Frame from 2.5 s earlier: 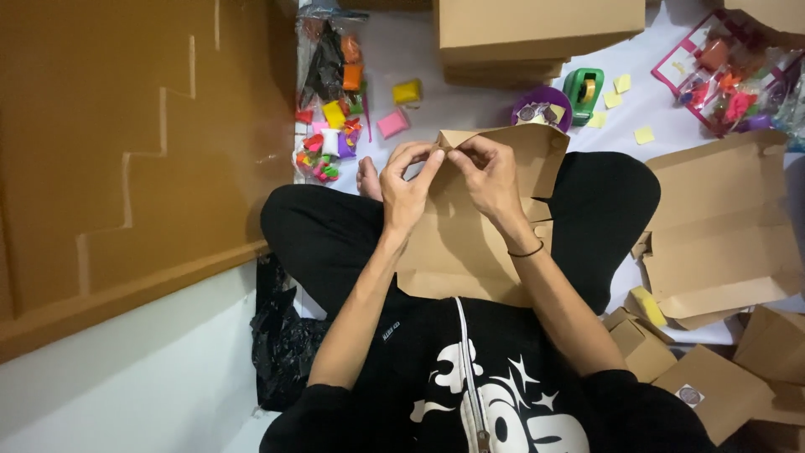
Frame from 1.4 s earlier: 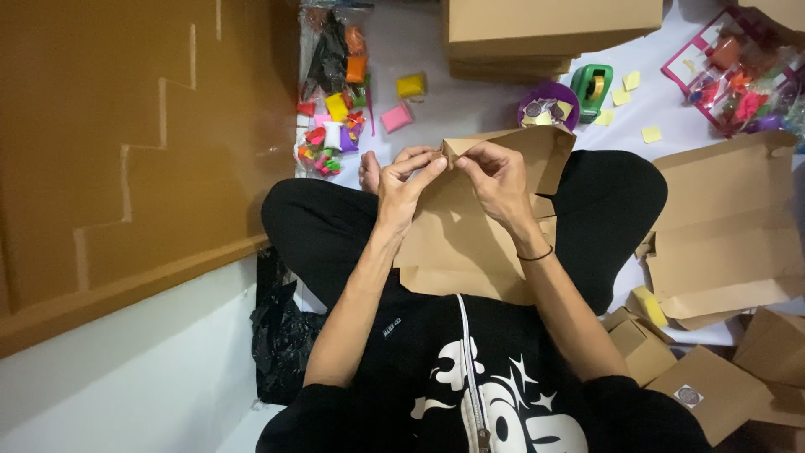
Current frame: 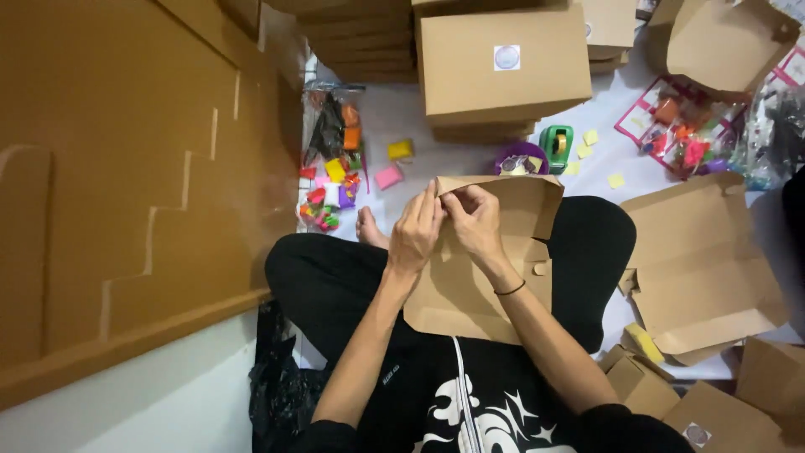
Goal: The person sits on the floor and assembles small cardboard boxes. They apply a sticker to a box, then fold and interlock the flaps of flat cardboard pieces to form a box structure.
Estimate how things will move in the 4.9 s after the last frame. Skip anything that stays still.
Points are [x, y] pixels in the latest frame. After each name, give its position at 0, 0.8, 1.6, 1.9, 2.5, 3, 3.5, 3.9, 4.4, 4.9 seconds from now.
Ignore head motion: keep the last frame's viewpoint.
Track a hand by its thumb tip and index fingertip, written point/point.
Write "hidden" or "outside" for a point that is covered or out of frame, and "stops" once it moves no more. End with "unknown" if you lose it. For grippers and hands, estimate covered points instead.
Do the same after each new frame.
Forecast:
brown cardboard box with hinged lid: [484, 262] [488, 260] [466, 261] [471, 274] [490, 271] [487, 257] [474, 239] [483, 244] [485, 236] [483, 228]
left hand: [437, 203]/[433, 181] [432, 196]/[437, 176] [399, 197]/[401, 163] [407, 196]/[436, 181] [420, 187]/[441, 170] [417, 170]/[435, 162] [387, 187]/[393, 143] [383, 242]/[415, 241] [419, 239]/[428, 243] [428, 233]/[428, 240]
right hand: [446, 199]/[442, 198] [443, 192]/[448, 194] [539, 196]/[535, 169] [557, 207]/[554, 165] [573, 192]/[567, 138] [558, 183]/[552, 141] [536, 240]/[524, 224] [544, 241]/[536, 244] [561, 245]/[546, 226] [530, 224]/[537, 236]

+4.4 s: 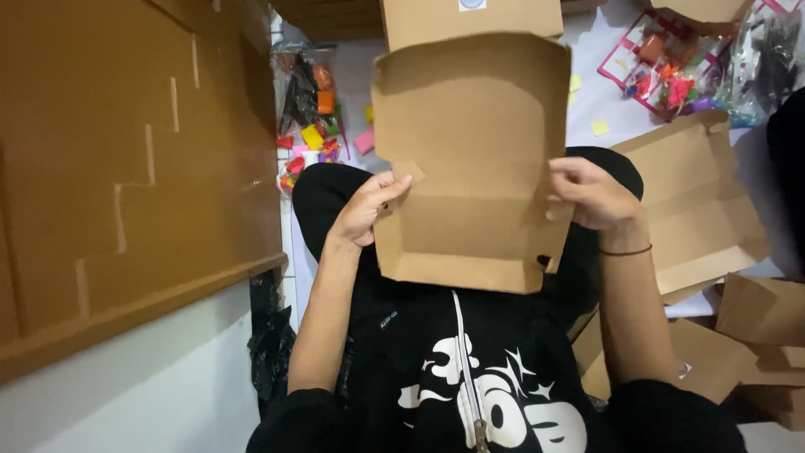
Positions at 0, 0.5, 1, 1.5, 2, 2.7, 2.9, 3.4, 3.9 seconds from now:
brown cardboard box with hinged lid: [468, 170] [464, 158] [438, 158] [434, 172] [445, 185] [423, 213] [422, 213] stops
left hand: [399, 179]/[409, 183] [406, 167]/[407, 176] [389, 168]/[389, 181] [424, 188]/[420, 189] [473, 193]/[465, 177] [473, 216]/[468, 204] [477, 227]/[474, 206] [479, 219]/[481, 212] [479, 217]/[478, 219]
right hand: [548, 172]/[532, 155] [514, 150]/[522, 163] [537, 167]/[518, 143] [495, 193]/[492, 190] [504, 188]/[503, 191] [480, 190]/[482, 192] [478, 188]/[480, 190] [480, 192]/[480, 196] [484, 198]/[479, 205]

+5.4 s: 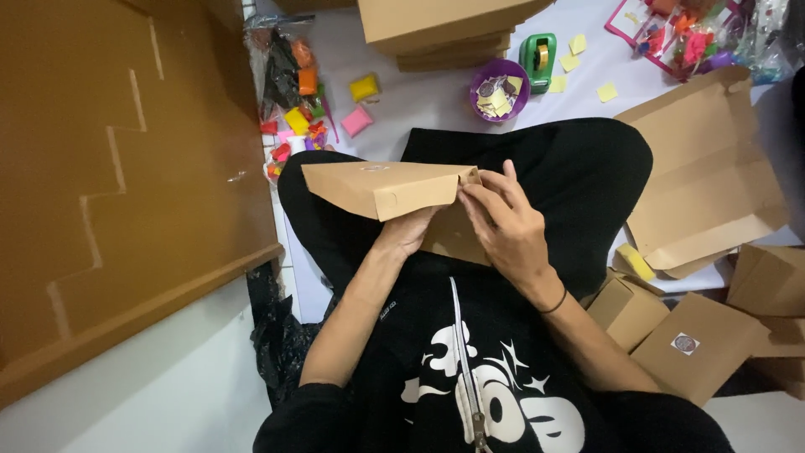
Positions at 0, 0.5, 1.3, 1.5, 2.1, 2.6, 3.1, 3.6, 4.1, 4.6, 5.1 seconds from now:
brown cardboard box with hinged lid: [413, 198] [412, 193] [408, 196] [410, 196] [414, 197] [411, 194] [412, 194] [412, 192] [408, 193] [470, 192] [497, 153]
left hand: [463, 187]/[465, 185] [463, 191]/[460, 184] [452, 196]/[458, 187] [456, 194]/[463, 188] [460, 200]/[455, 192] [458, 193]/[451, 182] [453, 191]/[445, 182] [461, 186]/[460, 185] [466, 189]/[445, 182] [402, 192]/[387, 208] [399, 173]/[393, 140]
right hand: [463, 192]/[467, 184] [471, 185]/[476, 180] [470, 188]/[473, 185] [472, 188]/[475, 186] [474, 182]/[493, 153] [458, 189]/[475, 167] [455, 192]/[468, 171] [465, 187]/[476, 173] [467, 183]/[470, 168] [547, 153]/[547, 143] [560, 161]/[564, 167]

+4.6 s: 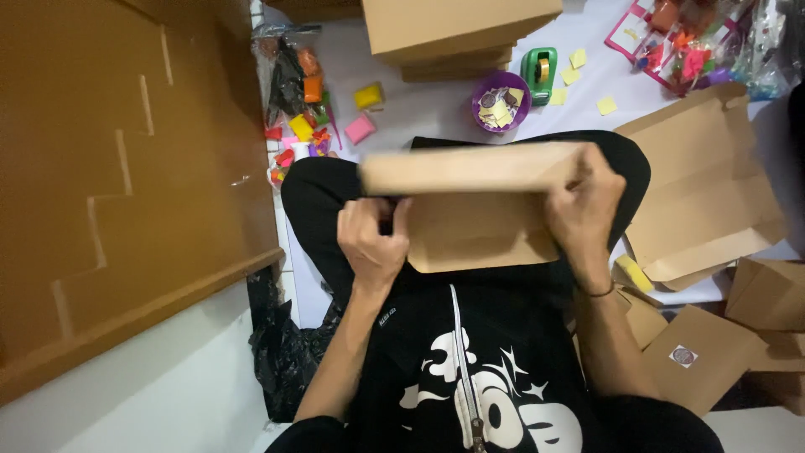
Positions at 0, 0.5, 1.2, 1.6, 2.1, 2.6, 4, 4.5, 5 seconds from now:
brown cardboard box with hinged lid: [478, 201] [506, 163] [470, 179] [466, 183] [481, 188] [483, 190] [496, 202] [491, 194] [494, 192]
left hand: [411, 200]/[396, 215] [410, 181]/[405, 149] [407, 193]/[420, 176] [422, 193]/[419, 191] [430, 194]/[421, 187] [427, 196]/[421, 196] [425, 201]/[423, 202] [435, 209]/[414, 179] [433, 203]/[433, 200]
right hand: [555, 165]/[555, 156] [569, 173]/[572, 179] [460, 160]/[463, 162] [437, 175]/[450, 190] [427, 194]/[448, 181] [426, 199]/[447, 191] [444, 209]/[461, 198] [434, 205]/[458, 191] [440, 197]/[459, 186]

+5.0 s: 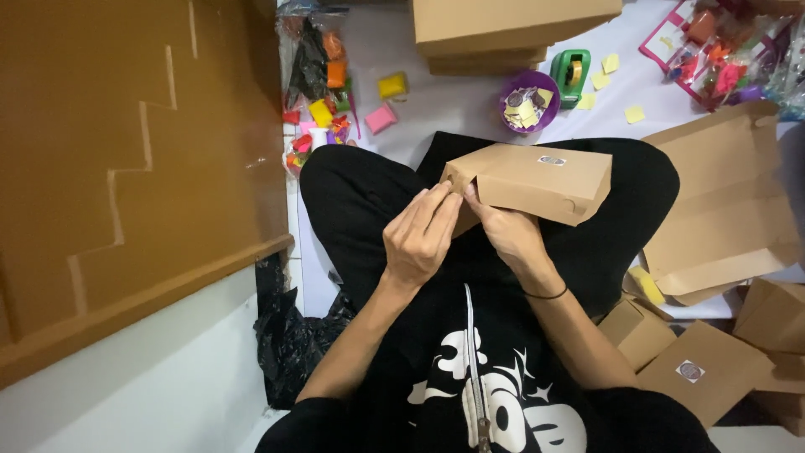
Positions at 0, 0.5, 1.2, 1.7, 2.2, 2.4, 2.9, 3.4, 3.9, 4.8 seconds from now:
brown cardboard box with hinged lid: [521, 186] [522, 183] [524, 184] [520, 200] [521, 200] [488, 178] [490, 172] [474, 168] [450, 147] [468, 211]
left hand: [459, 194]/[459, 190] [455, 187]/[453, 184] [452, 189]/[453, 186] [441, 182]/[438, 152] [432, 176]/[434, 149] [389, 174]/[396, 157] [409, 168]/[389, 115] [417, 148]/[378, 107] [383, 128]/[364, 123] [345, 192]/[365, 135]
right hand: [464, 188]/[481, 178] [460, 188]/[468, 177] [462, 188]/[462, 176] [473, 207]/[478, 185] [480, 200]/[465, 179] [493, 212]/[496, 199] [526, 167]/[544, 131] [552, 153]/[551, 177] [560, 134]/[549, 91] [552, 140]/[521, 114]

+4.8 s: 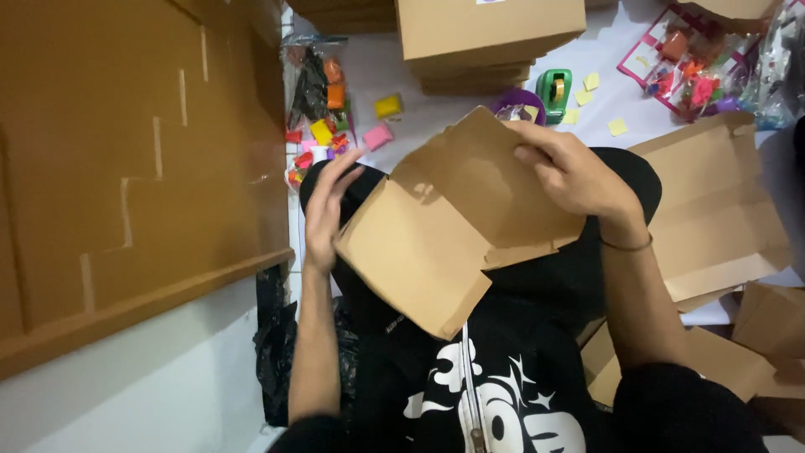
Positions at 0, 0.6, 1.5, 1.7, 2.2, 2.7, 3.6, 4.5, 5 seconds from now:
brown cardboard box with hinged lid: [453, 220] [440, 243] [463, 176] [463, 177] [466, 192] [466, 194] [468, 195] [474, 195] [486, 192]
left hand: [336, 204]/[355, 153] [409, 187]/[407, 180] [391, 150]/[395, 149] [400, 162]/[401, 162] [410, 178]/[407, 177] [415, 181]/[410, 180] [414, 186]/[410, 183] [424, 194]/[424, 188] [430, 191]/[412, 166]
right hand: [527, 153]/[497, 131] [475, 184]/[477, 158] [419, 156]/[409, 145] [421, 156]/[419, 143] [420, 174]/[423, 177] [422, 179]/[424, 181] [422, 192]/[422, 189] [430, 202]/[432, 190] [424, 188]/[426, 182]

